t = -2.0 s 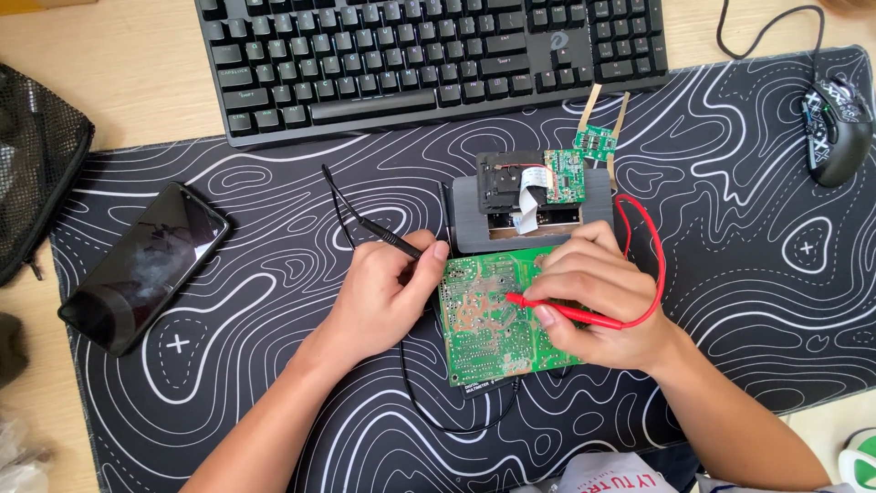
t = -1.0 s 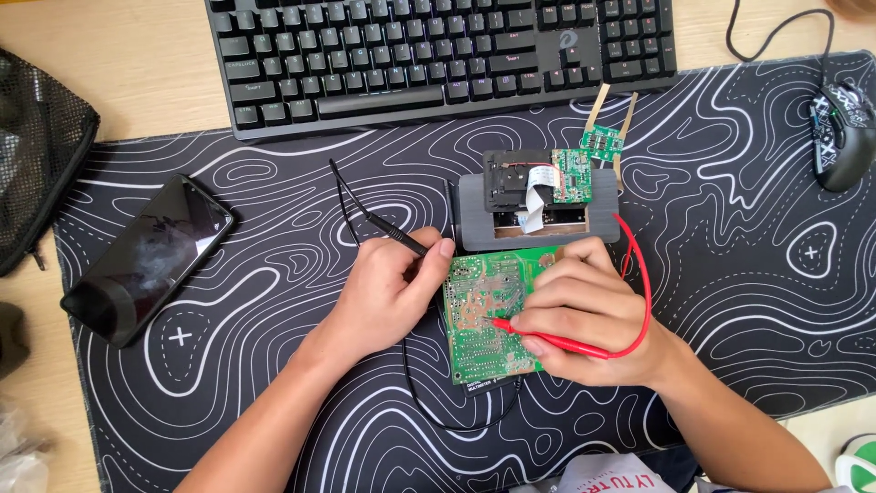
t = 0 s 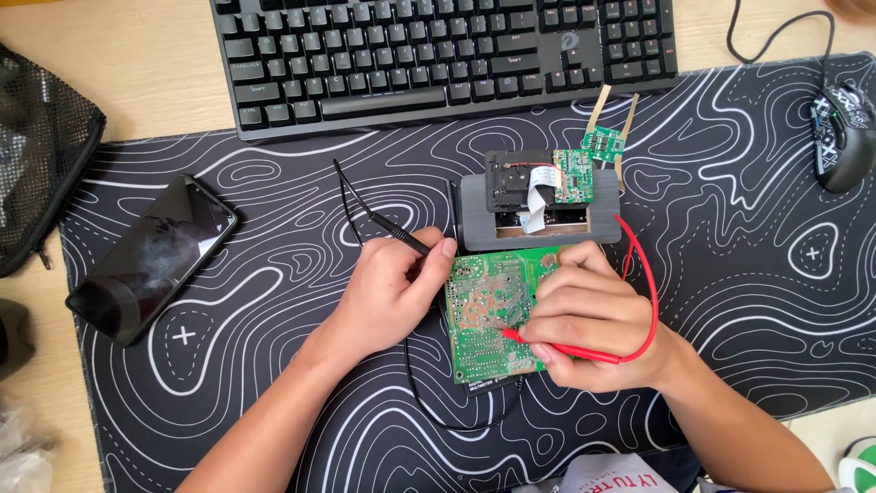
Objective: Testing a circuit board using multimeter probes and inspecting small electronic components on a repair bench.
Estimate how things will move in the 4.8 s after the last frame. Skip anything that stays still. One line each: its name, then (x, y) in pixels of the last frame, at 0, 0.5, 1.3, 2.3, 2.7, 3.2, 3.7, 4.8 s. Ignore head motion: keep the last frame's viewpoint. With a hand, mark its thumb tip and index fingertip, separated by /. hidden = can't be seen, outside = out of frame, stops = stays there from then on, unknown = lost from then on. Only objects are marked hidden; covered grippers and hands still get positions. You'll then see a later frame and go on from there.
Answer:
red multimeter probe: (561, 348) (570, 337) (591, 312) (584, 286) (577, 297) (551, 307) (545, 313) (545, 319)
right hand: (533, 338)/(523, 347) (540, 327)/(530, 338) (555, 301)/(549, 314) (551, 271)/(544, 272) (545, 287)/(539, 289) (534, 317)/(521, 296) (531, 328)/(512, 299) (529, 319)/(513, 307)

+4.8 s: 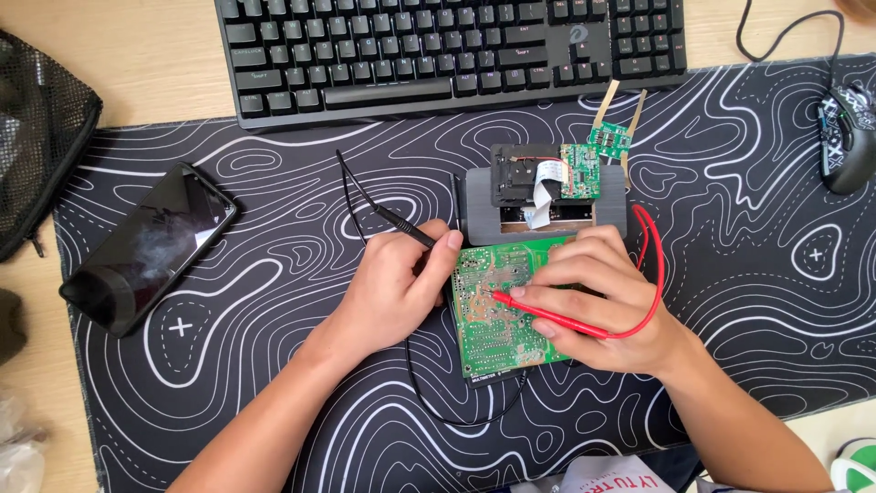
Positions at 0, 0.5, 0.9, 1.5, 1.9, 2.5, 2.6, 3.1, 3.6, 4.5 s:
red multimeter probe: (550, 316) (551, 314) (551, 311) (552, 307) (555, 307) (554, 310) (557, 308) (555, 310) (564, 320) (618, 296)
black multimeter probe: (408, 229) (409, 229) (410, 228) (414, 227) (428, 220) (423, 222) (422, 219) (420, 222) (415, 225) (410, 226)
left hand: (452, 231)/(449, 279) (452, 231)/(449, 279) (450, 234)/(449, 281) (455, 235)/(445, 282) (459, 230)/(444, 274) (461, 228)/(444, 275) (463, 228)/(447, 274) (459, 232)/(446, 278) (459, 234)/(424, 279) (457, 236)/(425, 292)
right hand: (534, 316)/(518, 303) (538, 314)/(521, 301) (536, 311)/(519, 298) (538, 307)/(522, 294) (538, 308)/(519, 294) (540, 310)/(522, 298) (541, 306)/(523, 295) (540, 312)/(522, 298) (545, 318)/(527, 298) (595, 289)/(583, 287)

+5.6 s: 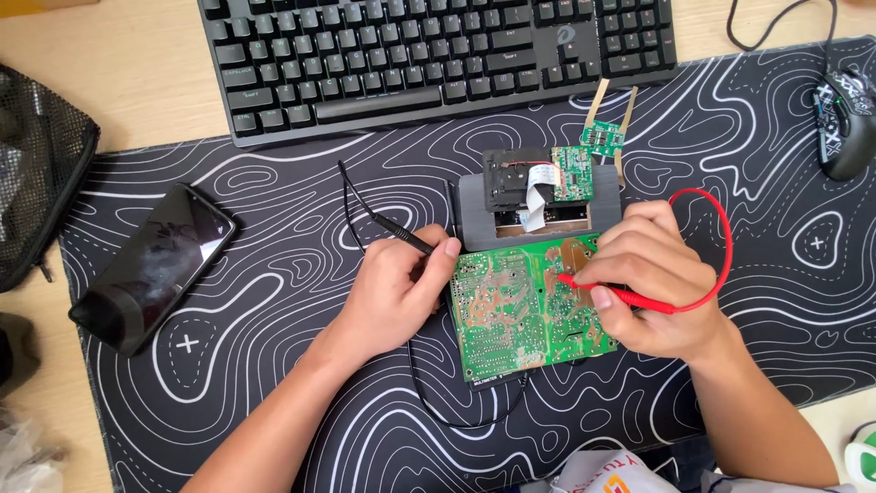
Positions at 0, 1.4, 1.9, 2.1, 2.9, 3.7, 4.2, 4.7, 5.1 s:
red multimeter probe: (616, 293) (593, 306) (581, 307) (581, 306) (577, 309) (553, 324) stops
right hand: (593, 285)/(582, 284) (570, 302)/(558, 293) (553, 306)/(542, 295) (554, 305)/(543, 294) (550, 308)/(539, 295) (532, 321)/(517, 308) (535, 322)/(520, 306) (533, 314)/(522, 297) (530, 320)/(521, 302)

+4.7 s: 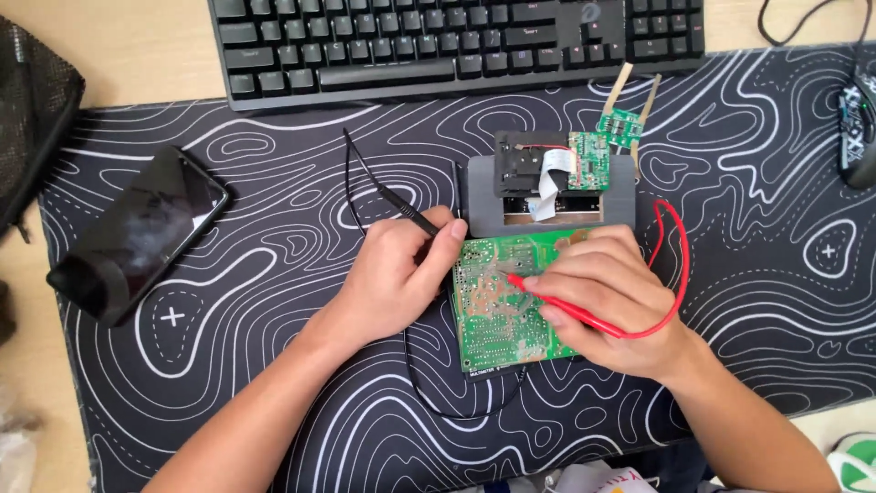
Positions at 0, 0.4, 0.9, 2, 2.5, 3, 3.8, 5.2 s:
red multimeter probe: (565, 307) (561, 312) (558, 312) (566, 286) (572, 279) (574, 276) (584, 274) (615, 264)
right hand: (542, 305)/(531, 287) (539, 312)/(529, 292) (535, 314)/(525, 292) (546, 284)/(534, 268) (552, 276)/(543, 262) (557, 273)/(546, 263) (565, 270)/(555, 261) (594, 257)/(579, 252)

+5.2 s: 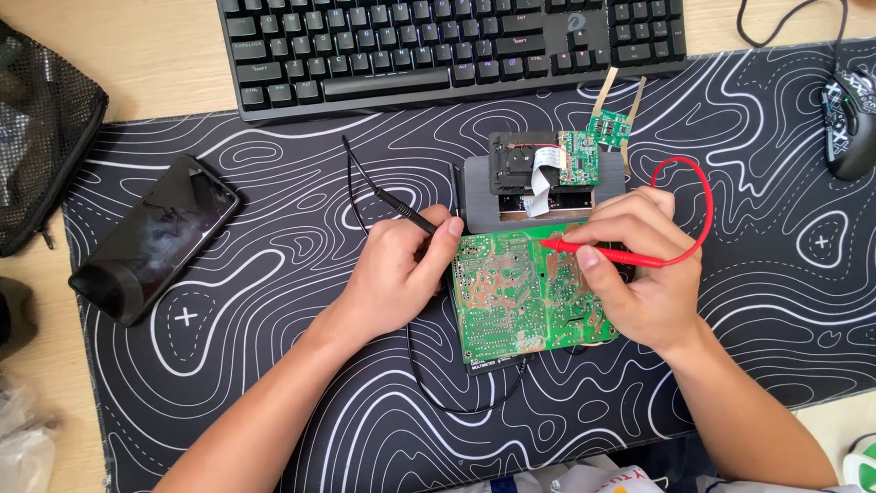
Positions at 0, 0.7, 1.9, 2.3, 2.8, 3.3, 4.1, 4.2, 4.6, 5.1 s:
red multimeter probe: (604, 253) (611, 260) (614, 272) (596, 273) (593, 283) (586, 291) (568, 295) (566, 295) (559, 301) (553, 305)
left hand: (456, 223)/(424, 265) (454, 224)/(422, 264) (450, 221)/(446, 263) stops
right hand: (583, 247)/(569, 245) (587, 252)/(575, 255) (589, 256)/(574, 272) (570, 260)/(560, 269) (565, 270)/(554, 280) (557, 280)/(547, 286) (540, 290)/(532, 288) (538, 292)/(530, 290) (533, 295)/(523, 294) (528, 301)/(519, 300)

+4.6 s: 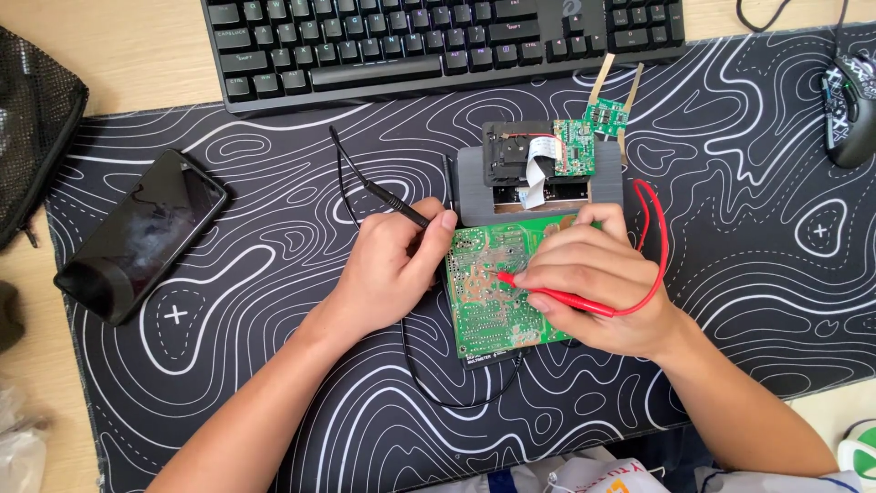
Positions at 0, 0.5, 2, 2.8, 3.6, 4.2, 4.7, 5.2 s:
red multimeter probe: (554, 294) (549, 299) (538, 314) (543, 296) (550, 282) (547, 281) (551, 277) (562, 287)
left hand: (444, 211)/(439, 255) (443, 211)/(440, 255) (446, 216)/(415, 255) stops
right hand: (528, 289)/(518, 288) (523, 295)/(514, 294) (512, 317)/(499, 304) (518, 298)/(504, 278) (523, 282)/(516, 266) (521, 281)/(512, 265) (524, 279)/(516, 262) (534, 283)/(528, 273)

